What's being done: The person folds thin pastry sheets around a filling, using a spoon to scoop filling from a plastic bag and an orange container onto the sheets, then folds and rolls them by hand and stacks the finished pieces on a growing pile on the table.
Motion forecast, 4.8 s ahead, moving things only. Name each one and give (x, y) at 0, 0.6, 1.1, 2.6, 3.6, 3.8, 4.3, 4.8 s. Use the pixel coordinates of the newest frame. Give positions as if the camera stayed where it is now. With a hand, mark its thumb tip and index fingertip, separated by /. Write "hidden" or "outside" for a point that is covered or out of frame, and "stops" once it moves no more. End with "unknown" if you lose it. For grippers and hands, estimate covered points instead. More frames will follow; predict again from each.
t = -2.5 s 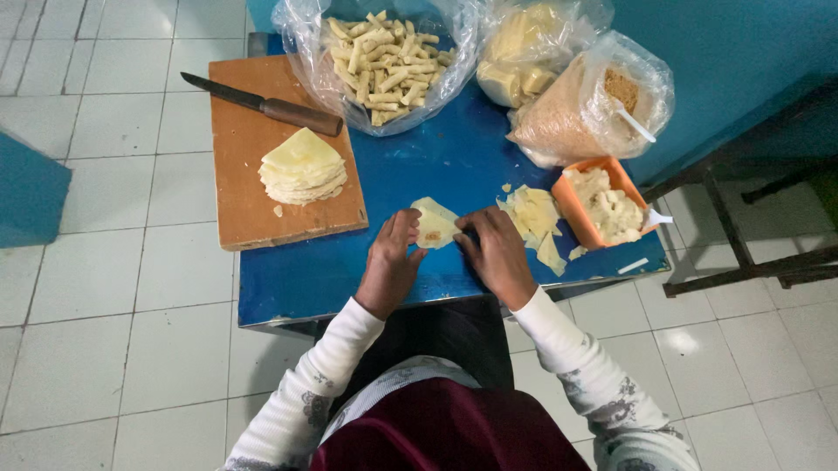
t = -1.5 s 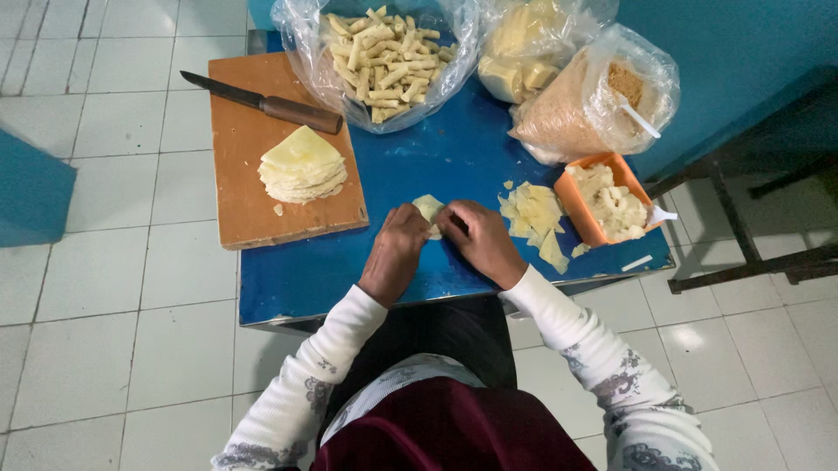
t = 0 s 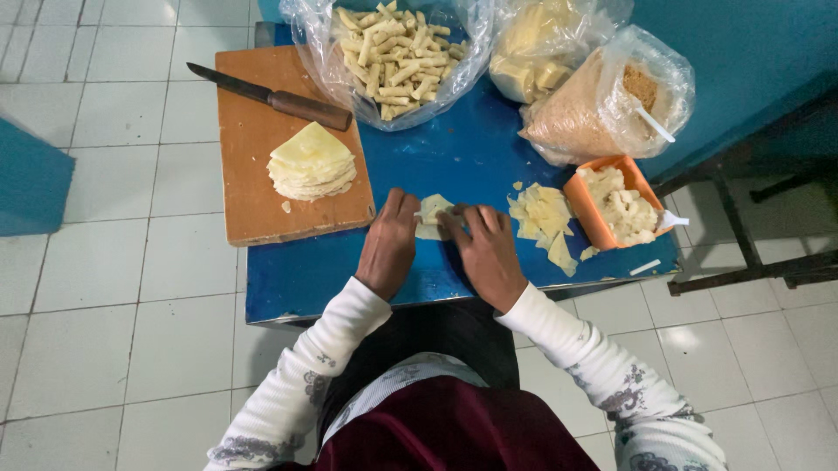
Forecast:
white plastic spoon: (653, 124) (653, 124) (653, 124) (641, 135) (470, 231) (466, 232) (463, 232) (655, 86)
pastry wrapper with filling: (429, 230) (429, 230) (429, 230) (429, 230) (447, 232) stops
left hand: (415, 221)/(416, 209) (420, 225)/(413, 214) (431, 203)/(432, 197) (415, 241)/(400, 196) (419, 243)/(406, 199) (423, 238)/(413, 198) (423, 235)/(417, 197) (436, 254)/(432, 211)
right hand: (455, 235)/(442, 212) (434, 202)/(419, 167) (444, 3)/outside (652, 135)/(655, 129) (499, 237)/(493, 229) (498, 238)/(493, 230) (503, 243)/(490, 235) (688, 112)/(690, 96)

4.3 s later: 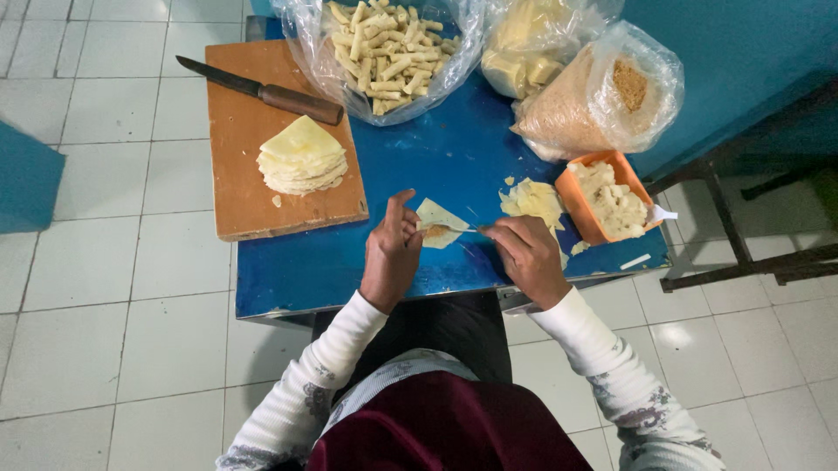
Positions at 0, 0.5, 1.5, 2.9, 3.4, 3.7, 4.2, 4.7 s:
white plastic spoon: (456, 228) (645, 82) (638, 117) stops
pastry wrapper with filling: (439, 225) (439, 225) (440, 225) (433, 220) (433, 215) (433, 214) (426, 197) (413, 167)
left hand: (415, 231)/(410, 192) (429, 249)/(425, 206) (440, 251)/(433, 216) (432, 235)/(429, 229) (430, 223)/(427, 221) (423, 215)/(422, 216) (370, 219)/(376, 212) (290, 214)/(272, 199)
right hand: (495, 238)/(483, 230) (677, 108)/(679, 92) (468, 223)/(472, 220) (443, 234)/(442, 222) (443, 227)/(442, 218) (450, 235)/(439, 218) (451, 199)/(429, 172) (421, 173)/(409, 138)

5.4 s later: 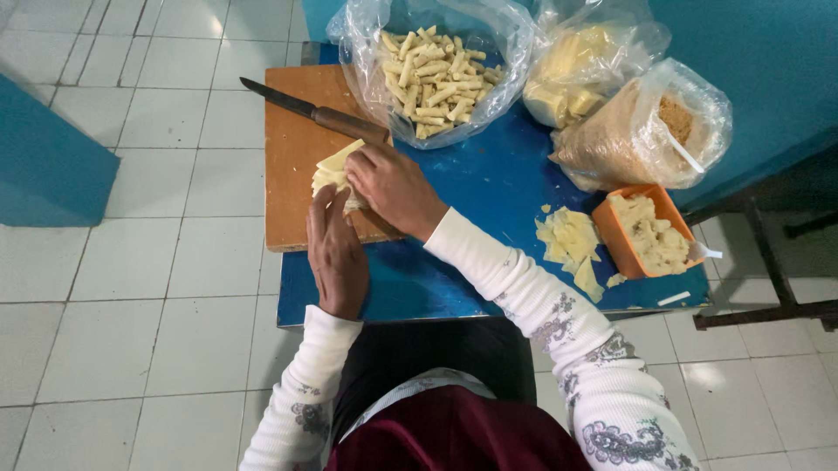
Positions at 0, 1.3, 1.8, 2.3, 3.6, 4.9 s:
small stack of pastry sheets: (338, 167) (444, 244) stops
left hand: (346, 218)/(343, 189) (455, 243)/(443, 247) (448, 243)/(448, 245) (449, 243)/(446, 251) (443, 241)/(446, 253) (422, 236)/(430, 251)
right hand: (341, 170)/(346, 163) (464, 240)/(465, 233) (460, 241)/(462, 237) (460, 243)/(461, 238) (454, 246)/(459, 240) (479, 189)/(478, 177)

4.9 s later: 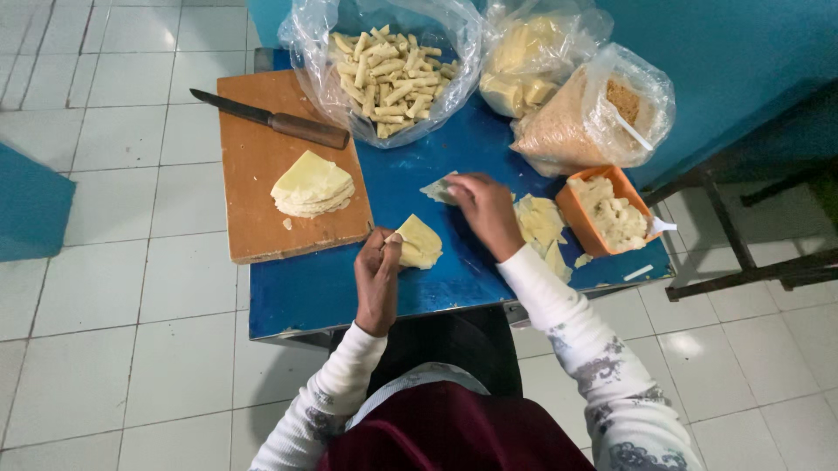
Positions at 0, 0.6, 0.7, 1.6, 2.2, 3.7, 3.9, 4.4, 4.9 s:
thin pastry sheet: hidden (456, 217) (470, 189) (455, 199) (439, 204) (452, 200) (452, 200) (452, 200) hidden
thin pastry sheet: hidden hidden hidden hidden hidden hidden hidden (476, 197) (454, 210)
left hand: (394, 235)/(404, 248) (413, 233)/(409, 248) (408, 236)/(404, 248) (413, 241)/(417, 237) (409, 239)/(416, 237) (402, 242)/(412, 235) (411, 241)/(420, 237) (404, 238)/(414, 235) (397, 242)/(407, 238)
right hand: (446, 183)/(445, 172) (470, 203)/(466, 207) (481, 173)/(477, 175) (472, 188)/(466, 179) (429, 193)/(427, 190) (455, 222)/(448, 209) (425, 251)/(428, 227) (490, 186)/(485, 185) (460, 235)/(452, 224)

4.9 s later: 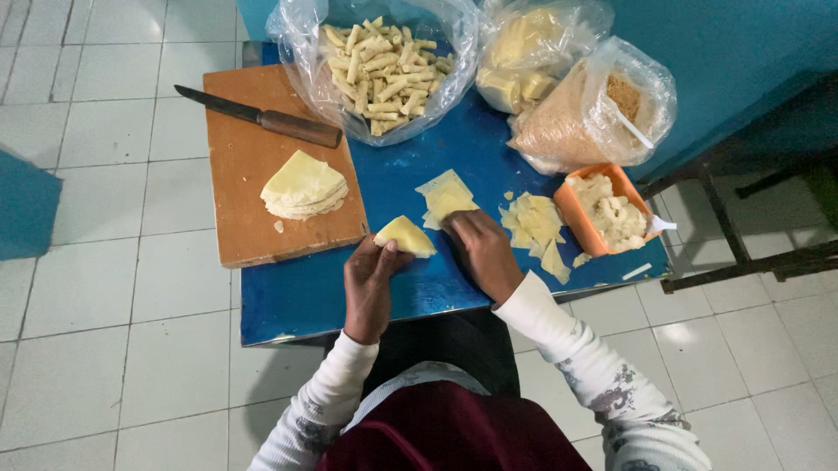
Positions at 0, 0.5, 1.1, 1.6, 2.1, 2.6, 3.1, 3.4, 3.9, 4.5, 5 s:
small stack of pastry sheets: (405, 238) (418, 235) (417, 252) (417, 257) (417, 257) (422, 260) (403, 247) (401, 249) (399, 250) (408, 255) (421, 251)
left hand: (393, 241)/(403, 237) (410, 236)/(416, 241) (424, 261)/(412, 263) (417, 266)/(415, 266) (413, 260)/(415, 266) (412, 258)/(415, 265) (380, 249)/(386, 255) (381, 249)/(385, 256) (380, 252)/(386, 259) (393, 260)/(398, 266) (418, 260)/(414, 257)
right hand: (457, 233)/(449, 221) (426, 261)/(432, 236) (433, 265)/(427, 265) (438, 261)/(434, 264) (434, 264)/(431, 260) (438, 258)/(434, 258) (481, 209)/(476, 201) (484, 196)/(482, 193) (462, 218)/(457, 207) (431, 268)/(432, 248) (429, 265)/(436, 264)

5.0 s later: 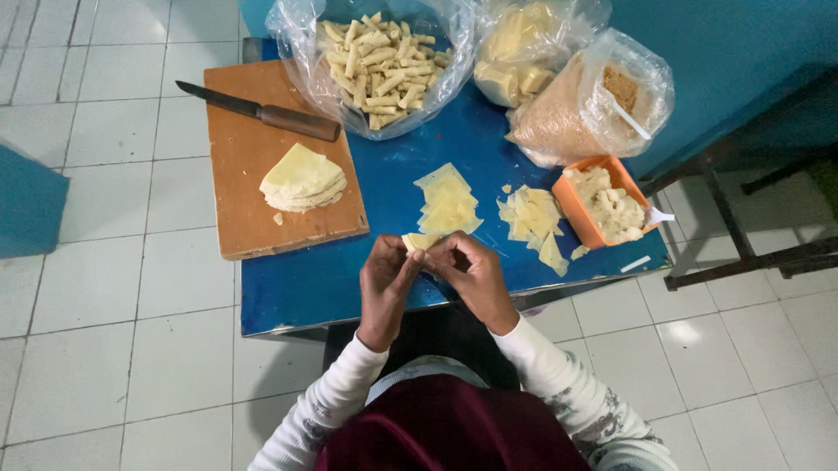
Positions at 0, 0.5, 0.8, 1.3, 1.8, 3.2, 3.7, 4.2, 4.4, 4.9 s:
small stack of pastry sheets: (420, 245) (413, 244) (398, 247) (403, 247) (419, 248) (429, 245) (416, 244) (391, 239) (391, 240) (415, 245)
thin pastry sheet: hidden hidden hidden hidden hidden hidden (450, 233) (445, 224) (448, 225) (449, 216)
left hand: (417, 254)/(413, 251) (395, 247)/(392, 253) (385, 246)/(376, 249) (402, 246)/(394, 251) (409, 244)/(411, 249) (430, 257)/(430, 256) (400, 252)/(401, 251) (371, 254)/(371, 228) (372, 253)/(374, 231) (405, 257)/(410, 248)
right hand: (428, 259)/(435, 258) (483, 219)/(479, 216) (466, 218)/(465, 211) (449, 241)/(444, 229) (447, 246)/(442, 252) (437, 259)/(444, 248) (474, 232)/(466, 232) (456, 234)/(456, 229) (452, 247)/(450, 237) (427, 251)/(434, 235)

